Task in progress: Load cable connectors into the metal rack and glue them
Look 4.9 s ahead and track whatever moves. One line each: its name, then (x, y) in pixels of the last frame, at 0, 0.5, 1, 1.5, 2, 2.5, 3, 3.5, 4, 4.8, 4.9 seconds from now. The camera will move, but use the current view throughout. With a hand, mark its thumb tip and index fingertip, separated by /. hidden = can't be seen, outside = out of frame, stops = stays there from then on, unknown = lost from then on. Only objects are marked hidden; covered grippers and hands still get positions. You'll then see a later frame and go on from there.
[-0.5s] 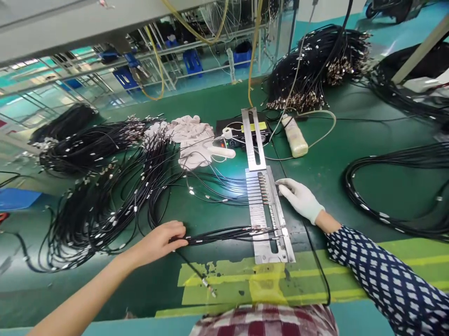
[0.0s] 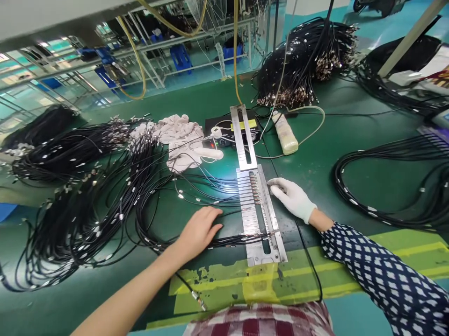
black cable with metal connector: hidden hidden hidden hidden (217, 236) (212, 239) (233, 214) (233, 210) (230, 210) (221, 214) (221, 214)
left hand: (218, 223)/(220, 216) (235, 210)/(242, 206) (235, 210)/(243, 208) (233, 217)/(243, 211) (221, 239)/(222, 240) (215, 239)/(213, 243) (238, 217)/(245, 215) (234, 215)/(244, 213) (233, 219)/(244, 213) (236, 235)/(231, 234) (237, 232)/(232, 233)
right hand: (273, 188)/(267, 185) (273, 189)/(269, 185) (273, 190)/(268, 186) (272, 190)/(268, 187) (272, 190)/(268, 187) (272, 190)/(268, 187) (272, 191)/(268, 188) (271, 191)/(267, 188) (265, 203)/(263, 190) (270, 205)/(267, 198) (270, 205)/(267, 198)

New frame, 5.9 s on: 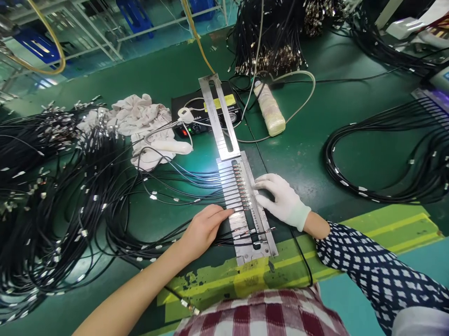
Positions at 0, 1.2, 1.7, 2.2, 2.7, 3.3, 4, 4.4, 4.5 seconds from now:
black cable with metal connector: (217, 213) (203, 225) (203, 225) hidden hidden hidden hidden hidden hidden
black cable with metal connector: hidden (206, 251) (210, 239) (216, 226) (219, 219) (209, 224) hidden hidden hidden
black cable with metal connector: hidden hidden (223, 246) (223, 246) (223, 246) (232, 244) (215, 224) (222, 219) (220, 222)
left hand: (221, 218)/(234, 213) (216, 266)/(219, 264) (213, 239)/(214, 243) (223, 229)/(235, 223) (221, 224)/(233, 219) (249, 244)/(249, 236) (214, 236)/(227, 226) (237, 221)/(247, 214) (232, 229)/(243, 221)
right hand: (258, 194)/(253, 190) (259, 194)/(255, 193) (258, 195)/(255, 193) (259, 194)/(255, 193) (258, 193)/(255, 192) (259, 198)/(256, 196) (257, 215)/(257, 213) (260, 200)/(259, 202) (260, 200)/(259, 203)

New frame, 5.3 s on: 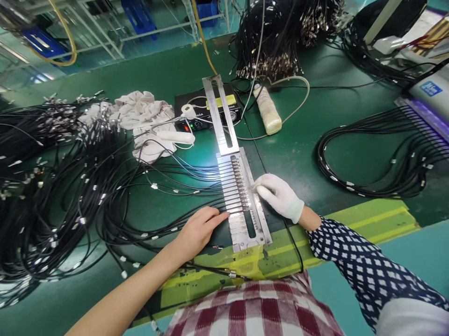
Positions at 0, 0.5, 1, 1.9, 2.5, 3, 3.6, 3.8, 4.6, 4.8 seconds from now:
black cable with metal connector: (214, 215) (216, 215) (215, 215) (204, 222) hidden hidden hidden hidden hidden hidden
left hand: (215, 220)/(228, 215) (213, 221)/(229, 214) (212, 224)/(230, 213) (197, 251)/(200, 257) (238, 214)/(250, 208) (233, 220)/(243, 211) (231, 225)/(244, 214) (233, 224)/(248, 210) (230, 223)/(242, 208) (231, 222)/(241, 208)
right hand: (258, 187)/(255, 193) (258, 186)/(255, 194) (257, 185)/(257, 194) (261, 195)/(258, 200) (261, 196)/(259, 201) (260, 195)/(258, 199) (259, 192)/(257, 198) stops

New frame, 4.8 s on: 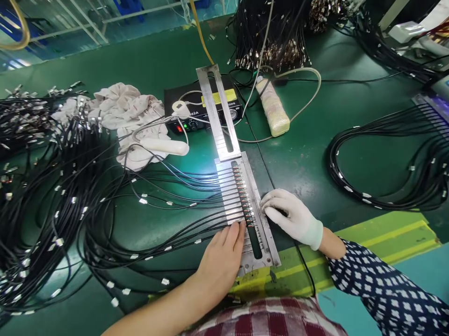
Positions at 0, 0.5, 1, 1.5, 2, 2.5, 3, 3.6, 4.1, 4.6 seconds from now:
black cable with metal connector: (202, 262) (202, 262) (202, 262) (202, 262) (201, 260) (172, 259) (211, 234) (221, 231) (206, 233) (206, 233)
black cable with metal connector: (209, 293) (209, 293) (209, 293) (209, 293) (209, 293) (209, 293) (209, 293) (209, 293) (218, 291) (196, 276)
left hand: (233, 242)/(245, 223) (242, 243)/(246, 224) (256, 247)/(242, 205) (249, 196)/(233, 166) (211, 275)/(210, 256) (163, 278)/(170, 268) (210, 255)/(221, 248) (232, 245)/(242, 237) (232, 287)/(231, 276) (204, 284)/(208, 284)

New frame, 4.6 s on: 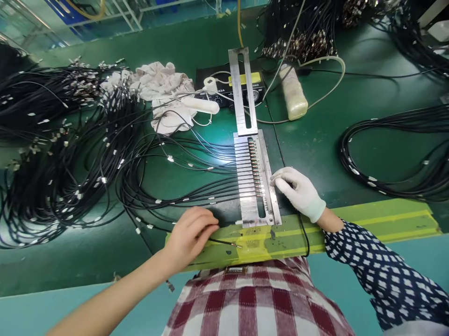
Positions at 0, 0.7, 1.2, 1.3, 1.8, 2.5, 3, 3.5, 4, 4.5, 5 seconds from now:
black cable with metal connector: (207, 225) (200, 217) (225, 206) (225, 205) (227, 205) (216, 205) (216, 205) hidden hidden hidden hidden
black cable with metal connector: (213, 240) (213, 240) (213, 240) (213, 240) (213, 240) (202, 229) (232, 209) (235, 204) (231, 208) (231, 208) (230, 204)
left hand: (215, 225)/(219, 225) (210, 218)/(212, 216) (230, 207)/(243, 204) (230, 206)/(243, 202) (227, 205)/(245, 201) (206, 226)/(211, 228) (234, 211)/(245, 208) (236, 208)/(249, 204) (230, 213)/(246, 206) (235, 210)/(242, 208) (232, 207)/(236, 211)
right hand: (277, 179)/(274, 188) (277, 180)/(274, 188) (277, 178)/(274, 187) (277, 177)/(275, 187) (276, 177)/(274, 187) (278, 183)/(275, 191) (278, 182)/(275, 191) (278, 181)/(275, 189) (277, 181)/(276, 191) (279, 204)/(275, 199) (281, 202)/(275, 200)

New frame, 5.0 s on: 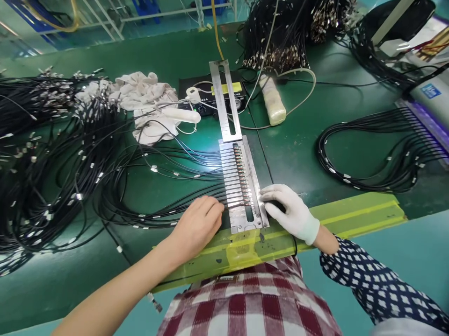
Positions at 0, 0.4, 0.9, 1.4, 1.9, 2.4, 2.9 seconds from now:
black cable with metal connector: (217, 210) (219, 218) (231, 216) (233, 219) (231, 220) (218, 228) (190, 240)
left hand: (219, 213)/(223, 216) (218, 224)/(225, 220) (220, 228)/(240, 217) (222, 230)/(248, 220) (222, 231)/(237, 219) (214, 232)/(220, 221) (119, 228)/(123, 225)
right hand: (266, 204)/(261, 202) (249, 205)/(250, 216) (247, 205)/(246, 217) (247, 208)/(248, 221) (247, 207)/(245, 221) (240, 222)/(239, 225) (224, 235)/(223, 236)

